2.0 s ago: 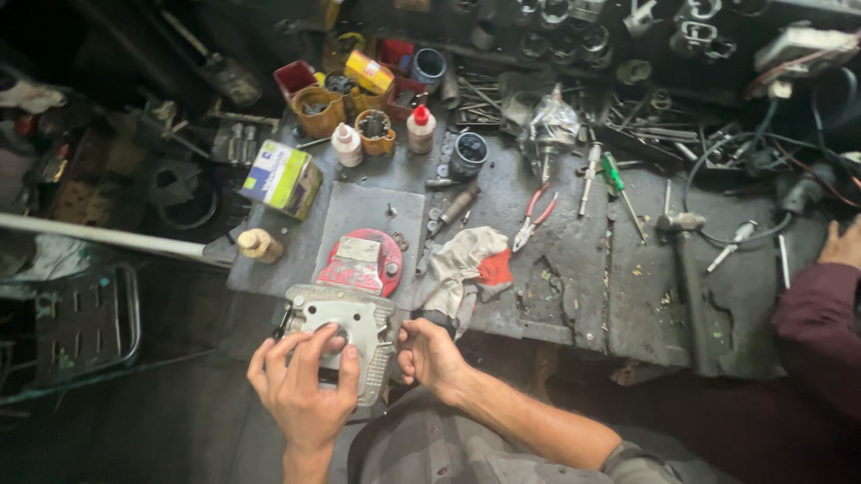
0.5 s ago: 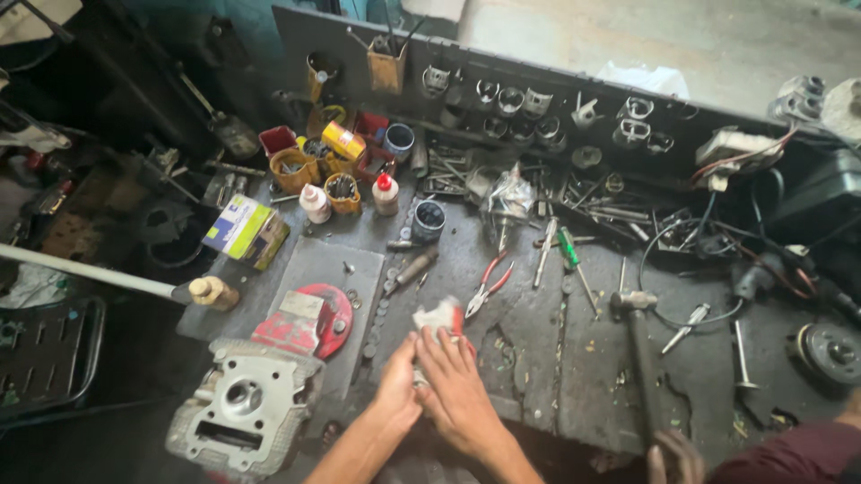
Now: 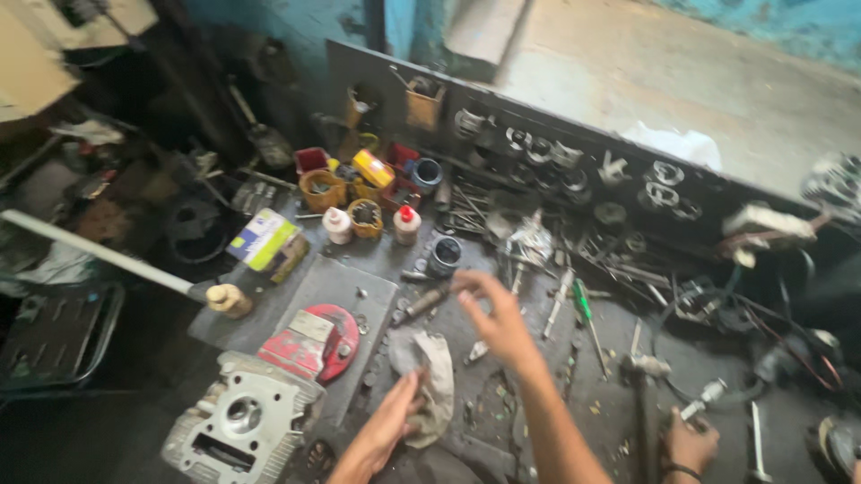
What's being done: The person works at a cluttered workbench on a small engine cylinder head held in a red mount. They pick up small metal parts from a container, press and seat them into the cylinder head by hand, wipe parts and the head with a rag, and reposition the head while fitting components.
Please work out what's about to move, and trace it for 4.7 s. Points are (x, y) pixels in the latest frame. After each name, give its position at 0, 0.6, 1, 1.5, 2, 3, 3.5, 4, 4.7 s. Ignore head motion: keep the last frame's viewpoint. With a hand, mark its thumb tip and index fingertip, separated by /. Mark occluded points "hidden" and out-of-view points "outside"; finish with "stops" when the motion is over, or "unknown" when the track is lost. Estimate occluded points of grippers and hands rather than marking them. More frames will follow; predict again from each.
left hand: (412, 382)/(425, 374) (382, 401)/(394, 385) (368, 422)/(378, 406) (386, 380)/(371, 349) (365, 408)/(382, 405) outside/(240, 418) outside/(243, 416) outside/(240, 439) outside/(231, 421)
right hand: (462, 298)/(459, 275) (403, 4)/(403, 14) (481, 90)/(508, 46) (400, 378)/(410, 392) (412, 403)/(385, 381) (328, 429)/(318, 436) (312, 429)/(300, 430) (330, 438)/(317, 431) (310, 442)/(301, 440)

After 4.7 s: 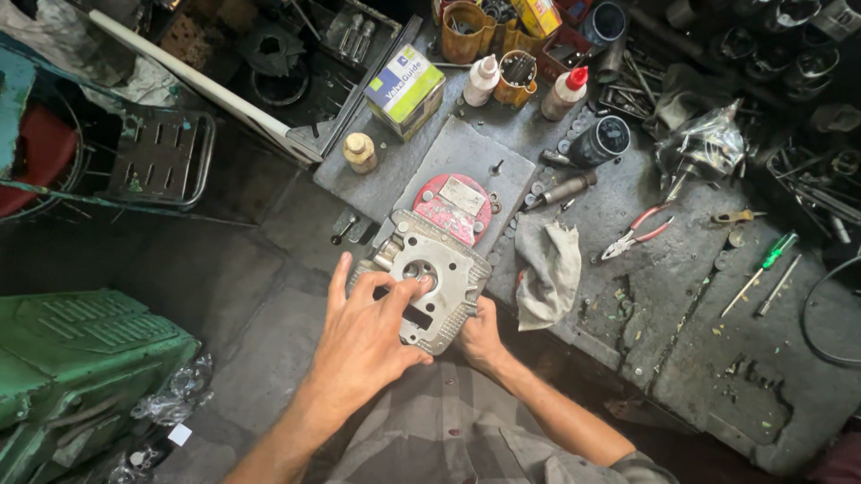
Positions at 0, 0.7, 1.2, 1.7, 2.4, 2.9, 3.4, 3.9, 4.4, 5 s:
left hand: (426, 363)/(423, 281) (389, 353)/(377, 314) (330, 325)/(323, 306) (343, 347)/(332, 332) (373, 351)/(362, 331) (283, 225)/(282, 219) (313, 183)/(310, 182) (313, 132)/(348, 157) (303, 131)/(336, 151) (243, 160)/(290, 152)
right hand: (446, 306)/(437, 302) (471, 313)/(466, 299) (457, 309)/(474, 283) (449, 305)/(459, 284) (456, 300)/(453, 281) (496, 303)/(501, 285) (569, 294)/(571, 290) (580, 298)/(593, 304) (594, 314)/(607, 322) (541, 299)/(545, 287)

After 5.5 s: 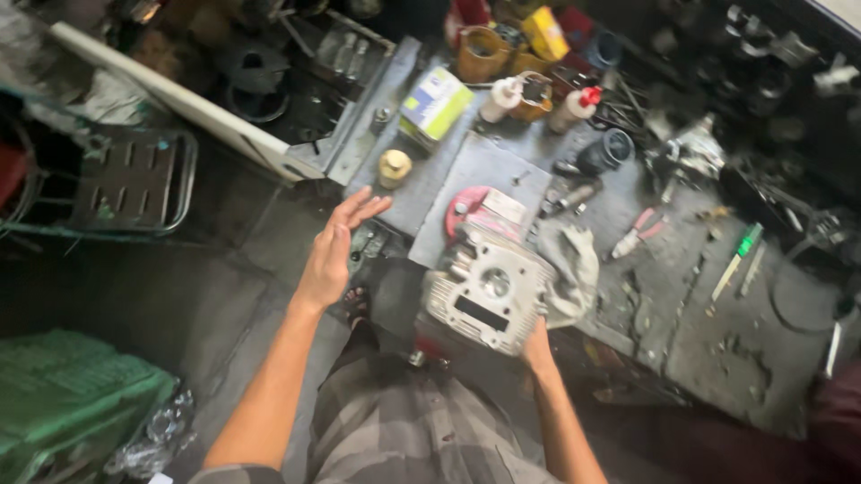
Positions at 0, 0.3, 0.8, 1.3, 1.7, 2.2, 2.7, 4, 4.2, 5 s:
grey rag with red patch: (573, 269) (573, 269) (573, 269) (573, 269) (573, 269) (573, 269) (564, 262) (635, 367) (662, 348) (599, 271)
left hand: (338, 227)/(365, 194) (472, 345)/(509, 286) (478, 367)/(554, 318) (453, 372)/(532, 316) (446, 371)/(526, 310) (459, 331)/(511, 263) (473, 396)/(498, 367) (586, 365)/(629, 354) (565, 328)/(610, 322) (608, 290)/(621, 269)
right hand: (510, 307)/(507, 290) (503, 308)/(494, 299) (513, 308)/(501, 292) (508, 306)/(498, 291) (513, 311)/(500, 291) (518, 316)/(502, 293) (559, 291)/(569, 282) (675, 328)/(653, 323) (714, 328)/(692, 312) (633, 336)/(622, 287)

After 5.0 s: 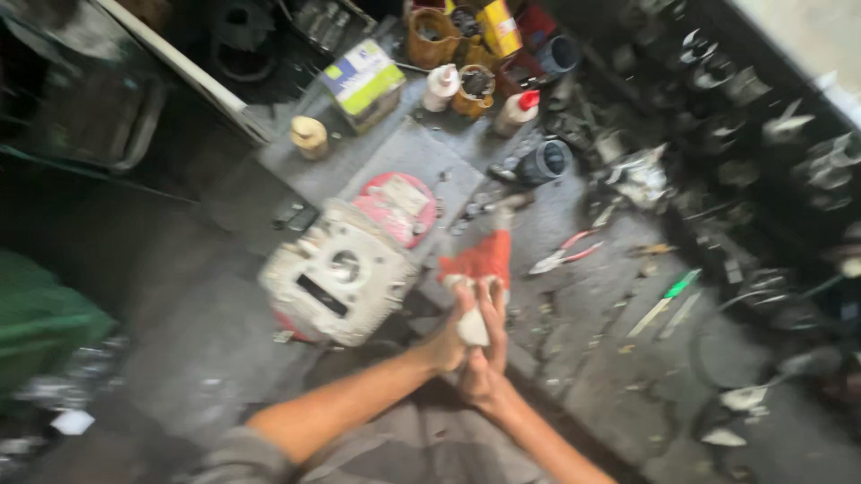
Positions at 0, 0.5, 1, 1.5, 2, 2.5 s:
grey rag with red patch: (476, 280) (587, 315) (490, 332) (552, 210) (499, 109) (484, 158)
left hand: (474, 300)/(508, 283) (487, 312)/(561, 315) (507, 366)/(510, 361) (411, 428)/(438, 394) (382, 396)/(403, 378) (368, 344)/(373, 316)
right hand: (478, 351)/(484, 299) (634, 251)/(591, 249) (483, 353)/(477, 330) (583, 171)/(563, 179) (527, 83)/(525, 77) (470, 201)/(468, 193)

